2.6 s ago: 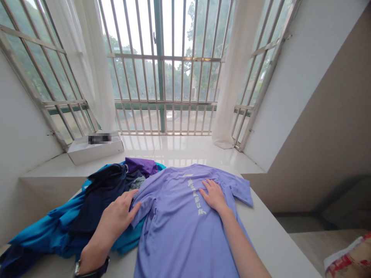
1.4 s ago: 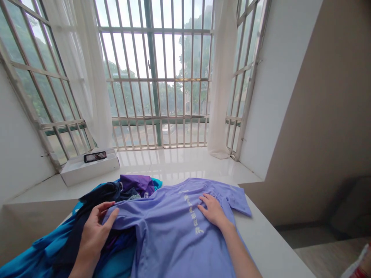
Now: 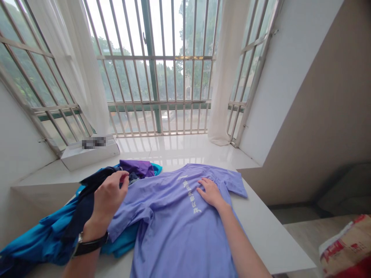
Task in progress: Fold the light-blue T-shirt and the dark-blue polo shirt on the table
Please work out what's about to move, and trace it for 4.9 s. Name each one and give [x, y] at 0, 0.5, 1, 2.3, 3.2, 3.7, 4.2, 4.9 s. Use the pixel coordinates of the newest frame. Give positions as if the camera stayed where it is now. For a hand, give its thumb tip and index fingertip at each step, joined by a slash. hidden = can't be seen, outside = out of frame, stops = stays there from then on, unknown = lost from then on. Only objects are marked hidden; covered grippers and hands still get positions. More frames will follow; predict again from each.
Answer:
light-blue T-shirt: [183, 224] [183, 218] [180, 217] [192, 219] stops
left hand: [130, 178]/[130, 174] [167, 178]/[161, 177] [163, 164]/[162, 163] [189, 189]/[187, 179] stops
right hand: [198, 189]/[198, 181] [199, 187]/[198, 181] [200, 186]/[200, 181] [207, 189]/[211, 180] [206, 186]/[207, 180] [203, 189]/[205, 181] [203, 189]/[205, 181] unknown

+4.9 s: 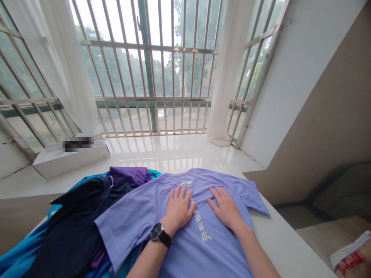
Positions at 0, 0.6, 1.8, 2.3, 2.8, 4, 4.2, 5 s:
light-blue T-shirt: [199, 236] [199, 236] [202, 242] [201, 246] [199, 244] [214, 267] [218, 270] [213, 251]

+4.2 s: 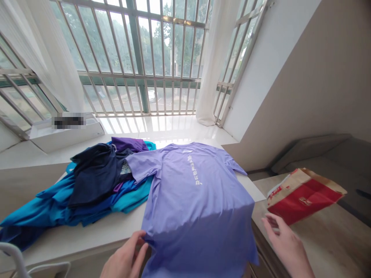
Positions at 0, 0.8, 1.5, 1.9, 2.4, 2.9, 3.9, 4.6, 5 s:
light-blue T-shirt: [196, 197] [193, 188] [190, 183] [191, 186] [191, 189] [189, 188] [191, 185] stops
left hand: [147, 246]/[149, 237] [142, 154]/[139, 153] [147, 160]/[148, 159] [148, 175]/[148, 170] [134, 165]/[130, 159] [138, 165]/[132, 161] [139, 168]/[134, 172] [135, 170]/[131, 166] [139, 172]/[132, 165]

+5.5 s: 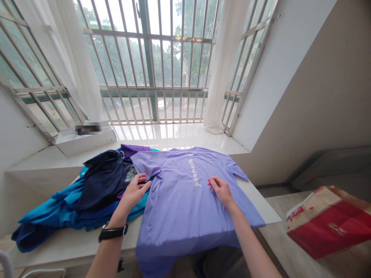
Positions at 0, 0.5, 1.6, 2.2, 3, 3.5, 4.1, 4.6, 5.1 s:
light-blue T-shirt: [194, 197] [193, 196] [190, 196] [193, 198] [199, 191] stops
left hand: [152, 180]/[146, 174] [154, 171]/[151, 167] [168, 155]/[166, 154] [168, 155]/[167, 150] [182, 172]/[176, 164] [183, 174]/[178, 164] stops
right hand: [209, 179]/[208, 182] [209, 179]/[208, 182] [208, 179]/[207, 183] [208, 179]/[207, 182] [204, 177]/[204, 178] [201, 165]/[205, 158] [202, 166]/[207, 159] stops

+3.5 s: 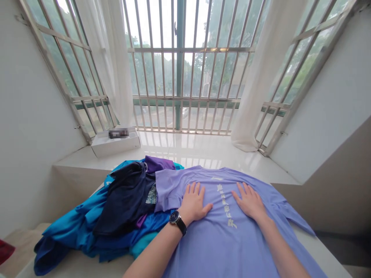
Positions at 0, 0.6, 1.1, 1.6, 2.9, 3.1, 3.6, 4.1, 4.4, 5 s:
light-blue T-shirt: [227, 228] [227, 228] [227, 228] [227, 228] [227, 228] [227, 228] [227, 228] [225, 238] [228, 245] [237, 256]
left hand: [213, 204]/[205, 187] [216, 206]/[207, 188] [216, 203]/[207, 188] [216, 205]/[208, 190] [217, 208]/[208, 190] [217, 207]/[208, 190] [216, 206]/[208, 189] [206, 192]/[208, 186] [204, 195]/[206, 188] outside/[163, 277]
right hand: [234, 192]/[238, 184] [235, 194]/[241, 185] [238, 193]/[245, 186] [237, 192]/[244, 185] [230, 197]/[235, 185] [230, 196]/[235, 185] [229, 195]/[234, 184] [205, 231]/[203, 213] outside/[190, 259] outside/[241, 264]

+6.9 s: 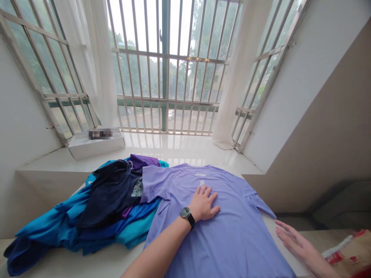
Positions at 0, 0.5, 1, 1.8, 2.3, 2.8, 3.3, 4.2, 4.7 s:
light-blue T-shirt: [212, 224] [212, 224] [203, 224] [201, 224] [203, 224] [204, 219] stops
left hand: [221, 208]/[218, 193] [220, 206]/[217, 193] [220, 206]/[217, 193] [213, 195]/[213, 193] [211, 175]/[210, 175] [216, 180]/[213, 179] [218, 172]/[219, 171] [217, 177]/[218, 176] [213, 180]/[212, 175]
right hand: [276, 228]/[273, 221] [260, 203]/[260, 200] [253, 191]/[255, 190] [230, 185]/[228, 182] [220, 193]/[221, 190] [216, 198]/[213, 196] [216, 194]/[217, 198] [230, 188]/[228, 191] [214, 198]/[212, 195]

